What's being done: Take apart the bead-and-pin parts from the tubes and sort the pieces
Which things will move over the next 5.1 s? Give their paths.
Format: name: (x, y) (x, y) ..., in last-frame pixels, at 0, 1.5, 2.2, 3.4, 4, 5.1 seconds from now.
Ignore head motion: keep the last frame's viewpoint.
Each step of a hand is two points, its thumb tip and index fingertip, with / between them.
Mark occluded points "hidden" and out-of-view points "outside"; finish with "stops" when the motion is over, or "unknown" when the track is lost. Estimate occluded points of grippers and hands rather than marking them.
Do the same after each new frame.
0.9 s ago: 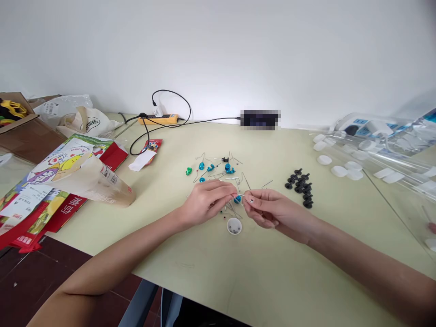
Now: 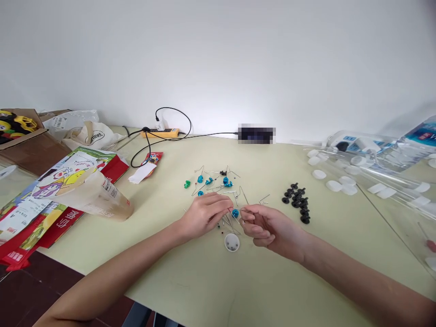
small silver hex key: (239, 210) (235, 209) (238, 208) (244, 201) (256, 200) (257, 198)
blue bead with pin: hidden (222, 213) (210, 207) hidden hidden (219, 197)
left hand: (228, 209)/(236, 209) (232, 206)/(232, 215) (231, 206)/(231, 211) (232, 203)/(233, 209) (238, 226)/(241, 232) (217, 190)/(221, 186)
right hand: (244, 205)/(254, 222) (242, 213)/(237, 221) (240, 211)/(241, 224) (250, 203)/(245, 207) (254, 191)/(249, 196) (255, 189)/(250, 194)

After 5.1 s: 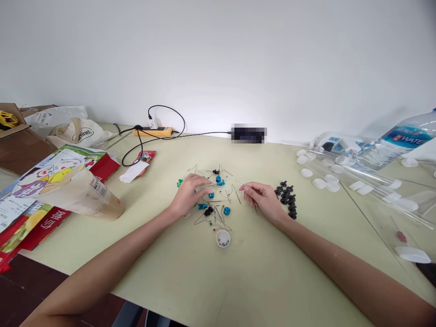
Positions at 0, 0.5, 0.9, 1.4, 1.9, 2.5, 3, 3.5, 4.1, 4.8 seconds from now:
small silver hex key: (248, 195) (253, 200) (251, 198) (230, 208) (226, 202) (226, 205) (228, 208) (231, 215) stops
blue bead with pin: hidden (194, 175) (199, 178) (215, 198) (214, 201) (217, 201) (216, 211) hidden hidden hidden
left hand: (210, 188)/(213, 183) (198, 178)/(191, 179) (201, 172)/(204, 173) (218, 201)/(224, 196) (222, 207)/(223, 202) (222, 206)/(225, 204) (222, 206)/(226, 216) (211, 211)/(224, 215) (216, 207)/(222, 213) (217, 209)/(224, 214)
right hand: (246, 186)/(241, 192) (249, 184)/(244, 192) (248, 187)/(242, 194) (234, 210)/(236, 223) (235, 205)/(236, 218) (233, 205)/(232, 218) (236, 212)/(236, 222) (238, 195)/(243, 229) (238, 201)/(229, 222) (236, 200)/(232, 226)

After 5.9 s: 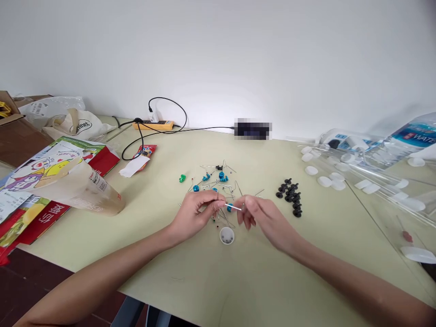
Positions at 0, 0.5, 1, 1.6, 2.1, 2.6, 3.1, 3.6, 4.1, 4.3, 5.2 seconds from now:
small silver hex key: (235, 207) (233, 214) (244, 205) (248, 185) (239, 192) (243, 187) (257, 197) (258, 199) (243, 188) (240, 201) (243, 207)
blue bead with pin: hidden (223, 219) hidden hidden hidden hidden (189, 171) stops
blue bead with pin: (206, 178) (206, 178) (206, 178) (206, 178) (206, 178) (206, 178) (206, 178) (206, 176) (232, 199) (236, 205) (238, 208)
left hand: (224, 204)/(226, 210) (231, 210)/(229, 221) (225, 212)/(232, 217) (229, 229)/(228, 232) (223, 207)/(213, 210) (195, 163)/(199, 168) (201, 173)/(199, 175) (207, 177)/(206, 177) (225, 195)/(229, 193) (226, 199)/(233, 200) (241, 214)/(238, 204)
right hand: (241, 203)/(234, 214) (238, 218)/(236, 219) (244, 201)/(255, 218) (253, 184)/(252, 199) (246, 195)/(243, 208) (251, 187)/(251, 199) (253, 184)/(251, 196) (256, 183)/(253, 194) (245, 194)/(244, 205) (240, 203)/(241, 216) (242, 206)/(241, 222)

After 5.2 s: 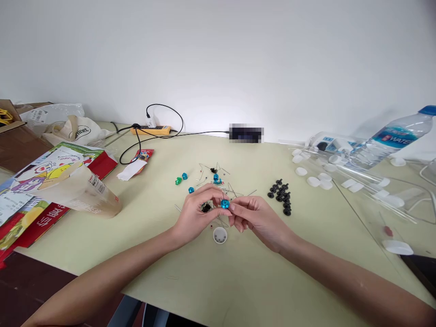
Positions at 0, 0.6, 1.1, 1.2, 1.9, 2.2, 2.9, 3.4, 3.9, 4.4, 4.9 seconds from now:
small silver hex key: (232, 204) (227, 203) (230, 205) (231, 205) (229, 207) (225, 209) (229, 205) (238, 222) (241, 221) (238, 222) (237, 217)
blue bead with pin: (225, 203) (219, 194) (219, 197) (219, 197) (217, 209) (214, 213) (212, 207) hidden hidden hidden hidden
left hand: (230, 211)/(228, 202) (224, 200)/(228, 193) (224, 201)/(225, 199) (223, 201)/(225, 199) (223, 202)/(225, 214) (225, 201)/(220, 219) (221, 197)/(218, 212) (229, 217)/(227, 224) (228, 217)/(228, 222) (231, 215)/(227, 225) (228, 209)/(224, 221)
right hand: (231, 203)/(230, 218) (234, 206)/(249, 226) (236, 205)/(247, 221) (236, 204)/(247, 221) (234, 201)/(239, 220) (232, 216)/(228, 217) (236, 207)/(227, 203) (240, 220)/(242, 233) (244, 218)/(243, 244) (245, 224)/(237, 235) (246, 216)/(237, 220)

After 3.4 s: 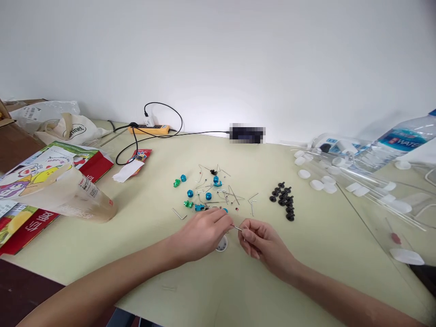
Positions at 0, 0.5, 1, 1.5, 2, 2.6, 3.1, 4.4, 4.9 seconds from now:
small silver hex key: (239, 229) (243, 228) (240, 229) (238, 224) (239, 226) (236, 220) (237, 224) (251, 209) (249, 207)
left hand: (230, 224)/(228, 231) (229, 224)/(229, 228) (232, 222)/(228, 232) (229, 216)/(225, 228) (226, 225)/(226, 227) (229, 215)/(226, 226) (227, 221)/(229, 227) (220, 207)/(219, 216) (192, 179)/(187, 179)
right hand: (242, 227)/(244, 241) (246, 225)/(244, 252) (248, 231)/(238, 242) (248, 223)/(238, 227) (241, 213)/(244, 234) (240, 221)/(239, 239) (240, 218)/(243, 239) (257, 210)/(261, 230) (255, 208)/(258, 228)

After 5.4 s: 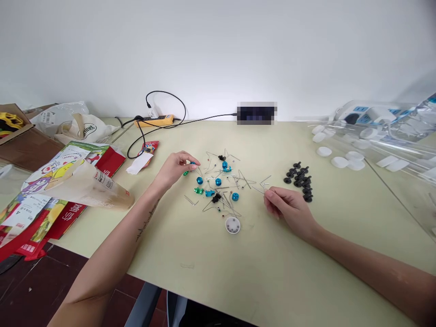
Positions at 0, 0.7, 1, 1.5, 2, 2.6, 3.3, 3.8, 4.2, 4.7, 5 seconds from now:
small silver hex key: (260, 191) (260, 191) (261, 190) (252, 201) (245, 209) (248, 214) (250, 217) (257, 215) (249, 220) (252, 216) (256, 219)
blue bead with pin: (225, 164) (225, 164) (227, 162) (236, 195) (236, 204) (239, 209) (242, 215) (239, 221) (236, 226) stops
left hand: (199, 166)/(200, 166) (220, 166)/(227, 163) (228, 164)/(227, 163) (242, 203)/(239, 193) (246, 215)/(236, 206) (245, 216)/(245, 211) (245, 216)/(254, 223) (240, 217)/(246, 221) (248, 215)/(246, 230) (240, 220)/(247, 224) (246, 215)/(247, 230)
right hand: (267, 192)/(272, 210) (268, 190)/(263, 199) (269, 188)/(262, 194) (261, 203)/(256, 209) (253, 208)/(250, 222) (264, 219)/(254, 223) (268, 222)/(261, 231) (267, 202)/(262, 229) (263, 235)/(252, 231) (258, 216)/(256, 233) (266, 225)/(250, 217)

